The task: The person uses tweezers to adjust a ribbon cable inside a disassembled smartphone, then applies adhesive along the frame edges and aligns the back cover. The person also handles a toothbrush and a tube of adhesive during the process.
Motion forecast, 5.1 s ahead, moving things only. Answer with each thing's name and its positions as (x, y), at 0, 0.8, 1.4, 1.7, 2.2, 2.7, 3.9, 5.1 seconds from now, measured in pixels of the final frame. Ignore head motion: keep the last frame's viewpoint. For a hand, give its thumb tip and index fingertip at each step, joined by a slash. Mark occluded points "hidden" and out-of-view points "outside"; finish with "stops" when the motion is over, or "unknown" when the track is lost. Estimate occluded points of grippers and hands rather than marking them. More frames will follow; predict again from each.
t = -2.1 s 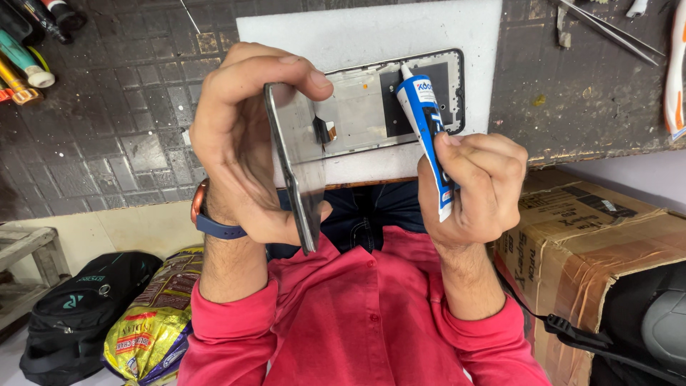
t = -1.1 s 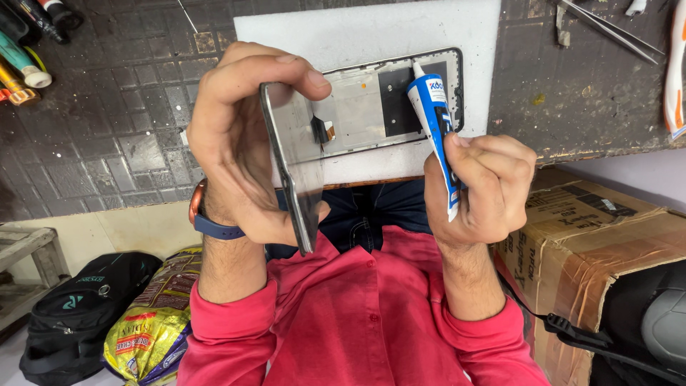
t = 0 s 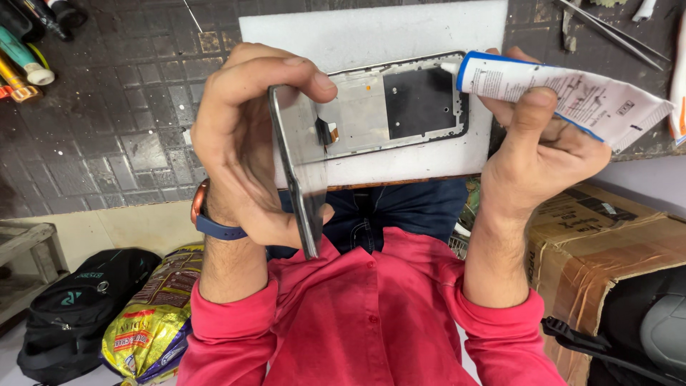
black phone display panel: (299, 169) (298, 172) (297, 169) (297, 168) (297, 172) (293, 171) (292, 173) (351, 160)
blue and white adhesive tube: (552, 94) (523, 91) (534, 89) (541, 89) (551, 91) (562, 87) (566, 93) (576, 114)
left hand: (336, 210)/(291, 78) (336, 212)/(293, 84) (333, 209)/(291, 81) (334, 209)/(291, 80) (336, 211)/(291, 83) (335, 210)/(290, 84) (333, 212)/(286, 82) (345, 201)/(333, 96)
right hand: (538, 87)/(537, 63) (520, 84)/(532, 69) (531, 84)/(546, 58) (537, 85)/(530, 58) (547, 84)/(531, 61) (558, 81)/(539, 59) (579, 89)/(554, 65) (583, 113)/(562, 94)

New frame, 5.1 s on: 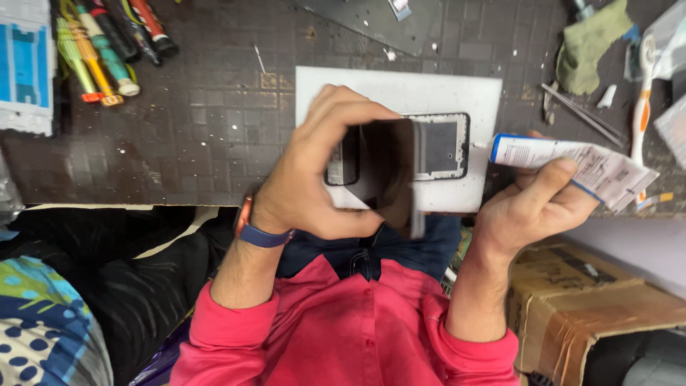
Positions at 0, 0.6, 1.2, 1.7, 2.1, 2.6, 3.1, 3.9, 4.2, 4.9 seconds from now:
black phone display panel: (390, 175) (414, 160) (424, 138) (452, 95) (441, 106) (440, 116) (452, 106) (443, 101) stops
open smartphone body: (429, 147) (429, 147) (442, 90) (424, 53) (424, 58) (378, 174) stops
blue and white adhesive tube: (568, 163) (564, 163) (583, 169) (585, 167) (586, 170) (584, 172) (591, 176) (414, 227) (403, 226) (399, 223)
left hand: (378, 210)/(385, 122) (398, 192)/(417, 119) (415, 175)/(416, 95) (456, 140)/(404, 74) (457, 142)/(407, 83) (428, 91)/(411, 89) (447, 82)/(443, 57) (439, 75)/(430, 35) (438, 70)/(426, 31) (438, 67)/(425, 28)
right hand: (573, 162)/(556, 146) (566, 160)/(582, 127) (592, 166)/(595, 136) (590, 167)/(583, 144) (592, 169)/(590, 147) (589, 169)/(596, 144) (601, 177)/(605, 150) (421, 225)/(431, 226) (403, 230)/(417, 226) (392, 217)/(409, 225)

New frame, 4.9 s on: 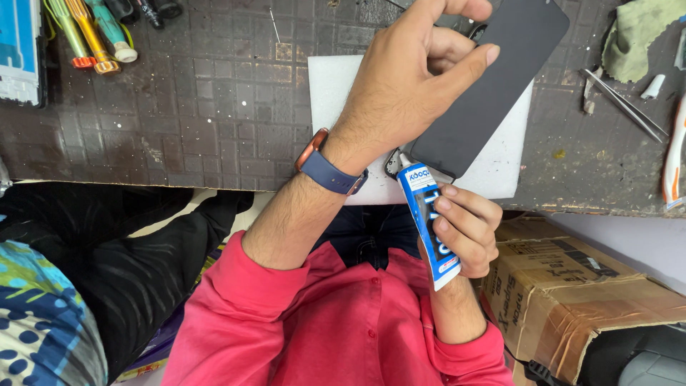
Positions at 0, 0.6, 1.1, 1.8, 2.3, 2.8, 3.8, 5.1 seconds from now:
blue and white adhesive tube: (428, 218) (433, 218) (436, 218) (445, 211) (451, 211) (456, 214) (471, 217) (483, 221)
left hand: (491, 53)/(480, 9) (489, 56)/(479, 15) (488, 58)/(478, 14) (488, 59)/(478, 18) (486, 58)/(478, 16) (484, 59)/(476, 16) (481, 57)/(463, 31) (477, 58)/(460, 34)
right hand: (420, 211)/(439, 220) (428, 224)/(445, 216) (444, 221)/(456, 215) (454, 208)/(467, 206) (462, 207)/(473, 206) (469, 210)/(481, 206) (484, 222)/(493, 211) (497, 218)/(505, 215)

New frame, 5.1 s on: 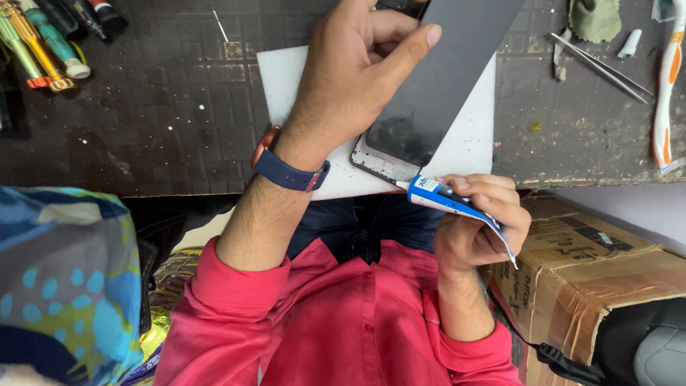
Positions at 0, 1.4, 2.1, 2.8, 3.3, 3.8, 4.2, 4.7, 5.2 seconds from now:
blue and white adhesive tube: (461, 208) (472, 210) (474, 212) (482, 210) (491, 205) (486, 205) (488, 202) (489, 205) (564, 133)
left hand: (433, 33)/(412, 8) (433, 29)/(391, 74) (433, 32)/(400, 68) (437, 26)/outside (430, 29)/outside (430, 30)/outside stops
right hand: (473, 204)/(484, 199) (482, 214)/(497, 199) (488, 220)/(498, 201) (500, 220)/(505, 199) (506, 207)/(509, 192) (504, 204)/(505, 191) (506, 202)/(507, 192) (505, 204)/(510, 194) (579, 135)/(616, 124)

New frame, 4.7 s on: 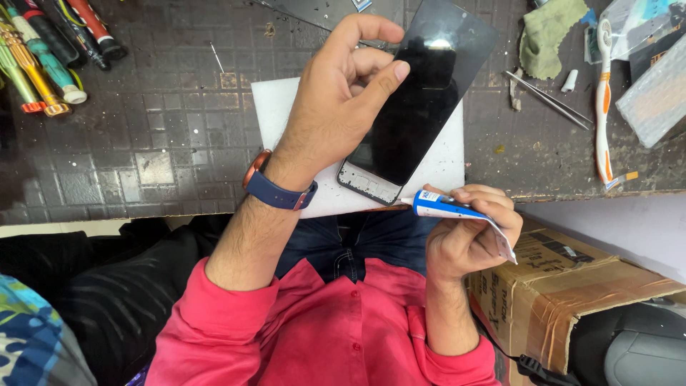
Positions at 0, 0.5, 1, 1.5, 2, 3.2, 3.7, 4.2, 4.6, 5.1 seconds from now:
black phone display panel: (421, 92) (419, 94) (417, 107) (406, 119) (404, 119) (392, 121) (395, 124) (400, 116) stops
open smartphone body: (368, 181) (368, 181) (368, 181) (368, 181) (368, 181) (389, 122) (391, 124) (397, 120) stops
blue and white adhesive tube: (463, 211) (521, 148) (561, 89) stops
left hand: (402, 69)/(396, 35) (401, 73)/(397, 36) (395, 84)/(398, 40) (391, 50)/(398, 53) (378, 42)/(379, 40) (387, 49)/(384, 48) (395, 55)/(388, 51) (404, 108)/(383, 63) (407, 143)/(366, 77) (409, 147)/(370, 81)
right hand: (477, 211)/(481, 202) (534, 151)/(562, 141) (539, 105)/(588, 72) (441, 92)/(471, 54) (432, 90)/(458, 56) (435, 93)/(440, 60) (432, 91)/(436, 57) (431, 91)/(445, 55) (438, 93)/(446, 61) (440, 98)/(451, 69)

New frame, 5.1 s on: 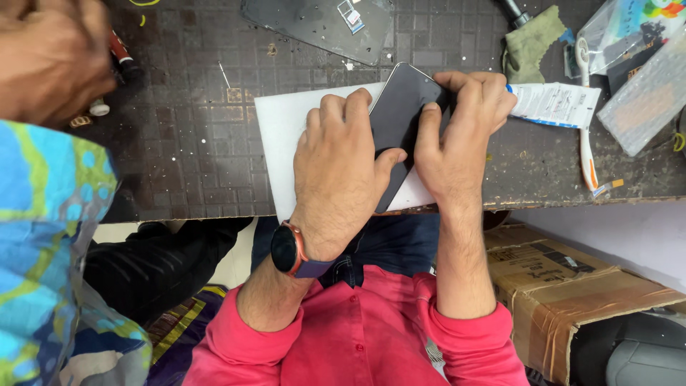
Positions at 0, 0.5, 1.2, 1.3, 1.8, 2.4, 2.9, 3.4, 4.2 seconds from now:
black phone display panel: (394, 131) (408, 137) hidden hidden hidden hidden hidden hidden hidden
open smartphone body: (393, 134) (407, 141) (380, 148) stops
left hand: (402, 155)/(364, 96) (410, 165)/(377, 122) (380, 177)/(391, 161) (376, 182)/(388, 164) (384, 203)/(383, 178) (418, 125)/(408, 96) (424, 91)/(410, 66) (440, 11)/(444, 24) outside/(261, 23)
right hand: (431, 110)/(440, 84) (452, 110)/(459, 97) (551, 138)/(512, 118) (550, 137)/(511, 117) (552, 134)/(510, 119) (551, 135)/(508, 122) (557, 133)/(509, 123) (551, 131)/(506, 121) (548, 133)/(517, 118)

